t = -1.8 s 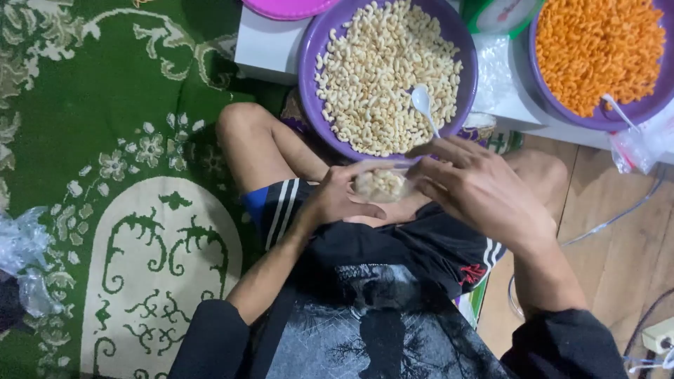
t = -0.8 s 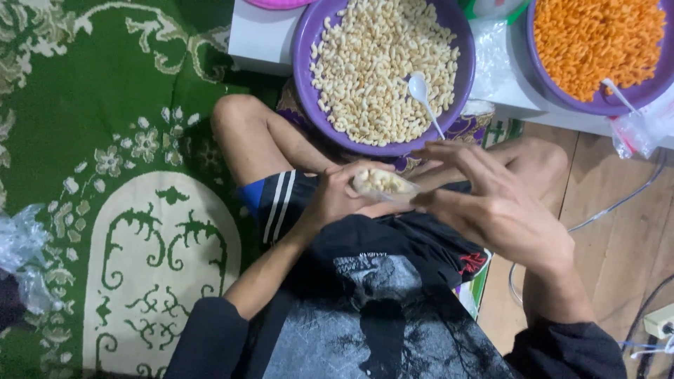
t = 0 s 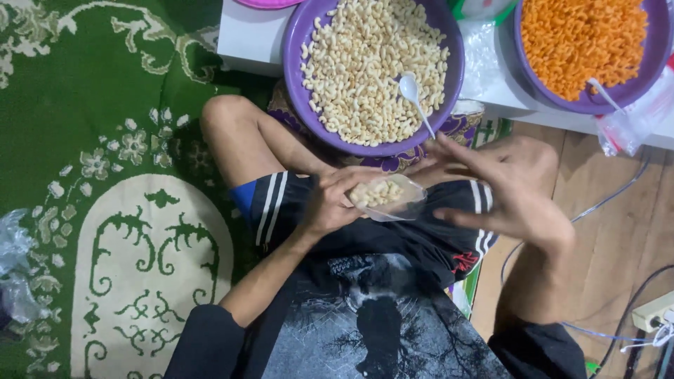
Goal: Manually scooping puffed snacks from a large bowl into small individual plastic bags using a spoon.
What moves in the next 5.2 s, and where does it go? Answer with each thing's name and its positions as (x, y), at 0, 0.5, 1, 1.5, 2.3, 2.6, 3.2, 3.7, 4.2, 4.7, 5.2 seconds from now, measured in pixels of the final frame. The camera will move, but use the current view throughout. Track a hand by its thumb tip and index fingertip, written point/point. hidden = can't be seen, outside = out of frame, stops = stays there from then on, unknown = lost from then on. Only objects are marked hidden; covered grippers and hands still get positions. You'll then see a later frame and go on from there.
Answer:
small clear plastic bag of puffed snacks: (385, 196) (398, 188) (407, 171) (411, 185) (388, 194) (379, 186) (299, 123) (312, 113) (305, 109) (303, 111) (318, 120)
white plastic spoon: (415, 100) (415, 100) (415, 100) (415, 100) (415, 100) (415, 100) (420, 117) (439, 69) (399, 98) (383, 98) (394, 87)
left hand: (372, 207)/(380, 174) (404, 217)/(385, 148) (431, 193)/(424, 185) (408, 218)/(396, 134) (381, 209)/(385, 174) (362, 201)/(375, 168) (324, 140)/(301, 127) (334, 129)/(314, 115) (324, 120)/(306, 106) (317, 120)/(300, 110) (324, 133)/(309, 121)
right hand: (444, 219)/(444, 132) (393, 213)/(392, 188) (413, 185)/(410, 167) (407, 192)/(406, 166) (430, 215)/(413, 192) (425, 208)/(415, 181) (428, 145)/(434, 142) (462, 88)/(461, 89) (424, 115)/(421, 108) (413, 107)/(411, 105) (422, 93)/(423, 91)

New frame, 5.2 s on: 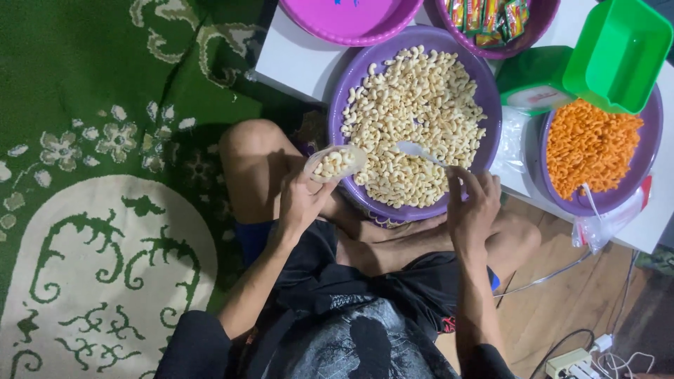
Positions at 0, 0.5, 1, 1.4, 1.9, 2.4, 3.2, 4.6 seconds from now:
small clear plastic bag of puffed snacks: (334, 164) (333, 168) (326, 166) (334, 169) (330, 165) (328, 167) (385, 210) (300, 155)
white plastic spoon: (421, 154) (411, 142) (406, 149) (418, 151) (413, 150) (409, 155) (426, 236) (413, 151)
left hand: (337, 180)/(324, 162) (334, 185)/(322, 169) (336, 185)/(320, 165) (339, 188)/(326, 162) (342, 189)/(325, 161) (331, 189)/(315, 162) (383, 238)/(377, 207) (318, 176)/(294, 159)
right hand: (449, 172)/(450, 169) (436, 143)/(440, 144) (438, 151)/(437, 151) (458, 157)/(458, 154) (442, 158)/(443, 157) (441, 162)/(443, 162) (449, 243)/(445, 238) (440, 162)/(443, 163)

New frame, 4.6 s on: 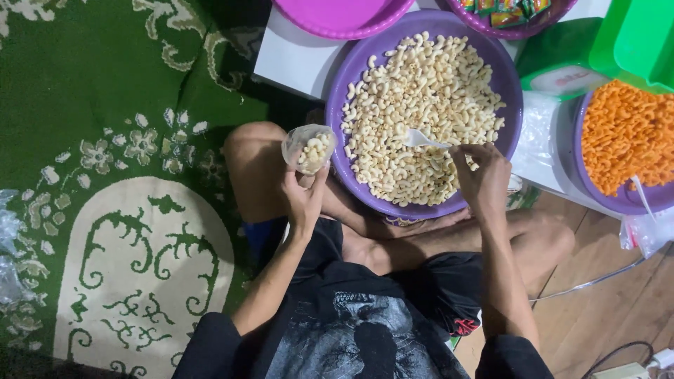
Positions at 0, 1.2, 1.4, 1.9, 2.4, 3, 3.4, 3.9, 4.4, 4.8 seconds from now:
small clear plastic bag of puffed snacks: (310, 148) (312, 150) (312, 152) (309, 152) (314, 154) (313, 154) (320, 157) (354, 173) (398, 204) (397, 205)
white plastic spoon: (425, 141) (409, 138) (410, 144) (417, 141) (414, 128) (414, 125) (415, 131) (441, 148) (439, 221) (431, 227)
left hand: (328, 169)/(304, 153) (329, 173)/(304, 154) (328, 173)/(304, 153) (324, 174)/(300, 153) (327, 176)/(304, 154) (326, 177)/(302, 156) (327, 181)/(305, 157) (357, 198)/(343, 164) (391, 230)/(391, 198) (390, 236)/(388, 202)
right hand: (454, 151)/(458, 153) (441, 143)/(442, 145) (446, 148)/(442, 146) (452, 147)/(453, 148) (449, 136)/(449, 135) (442, 125)/(447, 127) (449, 136)/(450, 134) (487, 159)/(484, 159) (479, 240)/(478, 232) (462, 245)/(461, 243)

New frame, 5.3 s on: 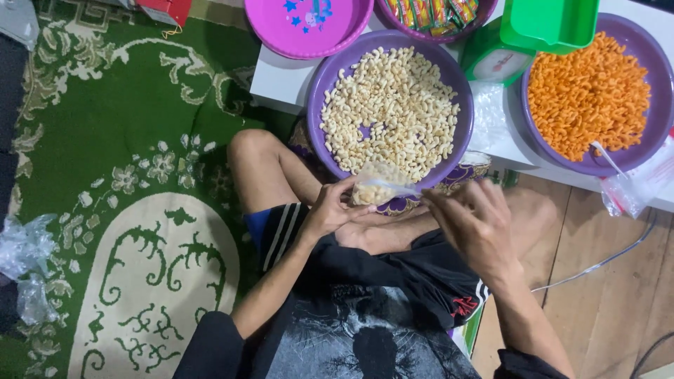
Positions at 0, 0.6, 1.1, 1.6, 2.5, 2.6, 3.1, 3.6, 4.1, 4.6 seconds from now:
small clear plastic bag of puffed snacks: (376, 185) (262, 143) (283, 149) (294, 152) (301, 138) (303, 136) (296, 126) (292, 118) (283, 124) (304, 127)
white plastic spoon: (400, 188) (442, 162) (410, 155) (390, 153) (446, 95) (453, 88) (400, 89) (401, 89) (366, 108) (396, 84)
left hand: (374, 214)/(368, 183) (289, 156)/(259, 149) (303, 166)/(278, 155) (312, 170)/(285, 157) (323, 152)/(300, 143) (320, 150)/(301, 143) (316, 139)/(297, 128) (314, 131)/(295, 124) (307, 134)/(287, 128) (321, 144)/(301, 132)
right hand: (433, 201)/(432, 197) (465, 173)/(467, 177) (433, 170)/(435, 170) (403, 160)/(403, 163) (463, 119)/(459, 121) (467, 110)/(463, 114) (418, 100)/(412, 97) (426, 101)/(424, 102) (385, 102)/(384, 105) (420, 92)/(420, 95)

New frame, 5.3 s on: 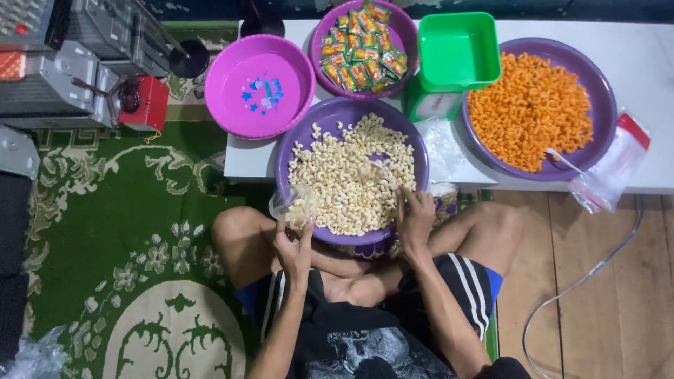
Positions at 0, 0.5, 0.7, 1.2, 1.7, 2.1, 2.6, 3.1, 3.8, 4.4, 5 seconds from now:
small clear plastic bag of puffed snacks: (294, 207) (304, 206) (305, 211) (299, 206) (291, 206) (283, 207) (300, 205) (305, 209) (308, 213) (335, 199) (342, 157)
white plastic spoon: (388, 176) (390, 181) (389, 181) (387, 177) (377, 169) (389, 169) (391, 170) (392, 184) (380, 196) stops
green kitchen scale with tray: (451, 63) (451, 63) (451, 63) (451, 63) (451, 63) (451, 63) (451, 63) (451, 63) (451, 63) (451, 63) (412, 72)
left hand: (317, 221)/(295, 210) (324, 226)/(300, 215) (325, 229)/(302, 215) (320, 225)/(294, 212) (311, 220)/(290, 211) (303, 218)/(284, 212) (317, 218)/(299, 210) (320, 224)/(303, 209) (322, 232)/(306, 214) (348, 218)/(336, 200) (354, 169)/(340, 160)
right hand: (399, 191)/(399, 191) (403, 196)/(405, 195) (402, 195)/(402, 195) (405, 193)/(404, 192) (393, 182)/(391, 184) (407, 184)/(408, 188) (409, 192)/(411, 191) (412, 196)/(410, 198) (432, 192)/(433, 176) (409, 177)/(411, 161) (393, 127)/(428, 104)

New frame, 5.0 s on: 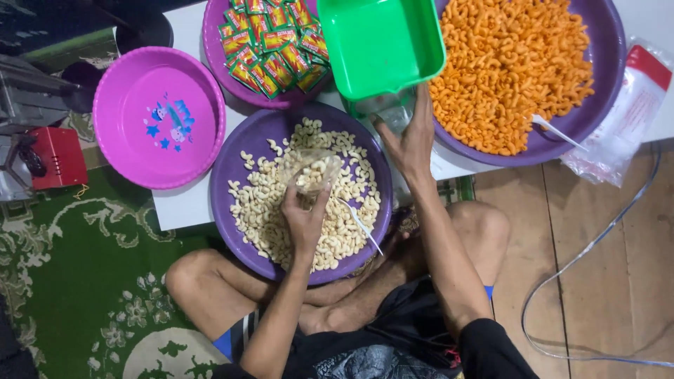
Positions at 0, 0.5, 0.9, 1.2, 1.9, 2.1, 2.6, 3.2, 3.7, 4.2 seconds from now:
small clear plastic bag of puffed snacks: (313, 173) (313, 157) (314, 168) (312, 184) (254, 269) (247, 278) (264, 270) (269, 278) (279, 275) (276, 271)
white plastic spoon: (360, 225) (360, 225) (360, 225) (360, 225) (352, 208) (346, 225) (308, 249) (342, 233) (346, 235) (355, 252)
green kitchen scale with tray: (381, 55) (394, 51) (394, 57) (407, 66) stops
left hand: (331, 188)/(312, 175) (334, 174)/(314, 159) (330, 184)/(310, 167) (326, 203)/(307, 184) (280, 280)/(254, 259) (274, 288)/(241, 266) (284, 281)/(268, 264) (282, 290)/(277, 276) (293, 287)/(286, 274) (294, 282)/(286, 270)
right hand: (372, 119)/(415, 78) (367, 110)/(410, 92) (378, 123)/(418, 96) (380, 199)/(395, 194) (378, 217)/(372, 208) (381, 240)/(367, 226) (323, 264)/(319, 253) (369, 240)/(363, 230) (365, 248)/(361, 242) (385, 263)/(379, 261)

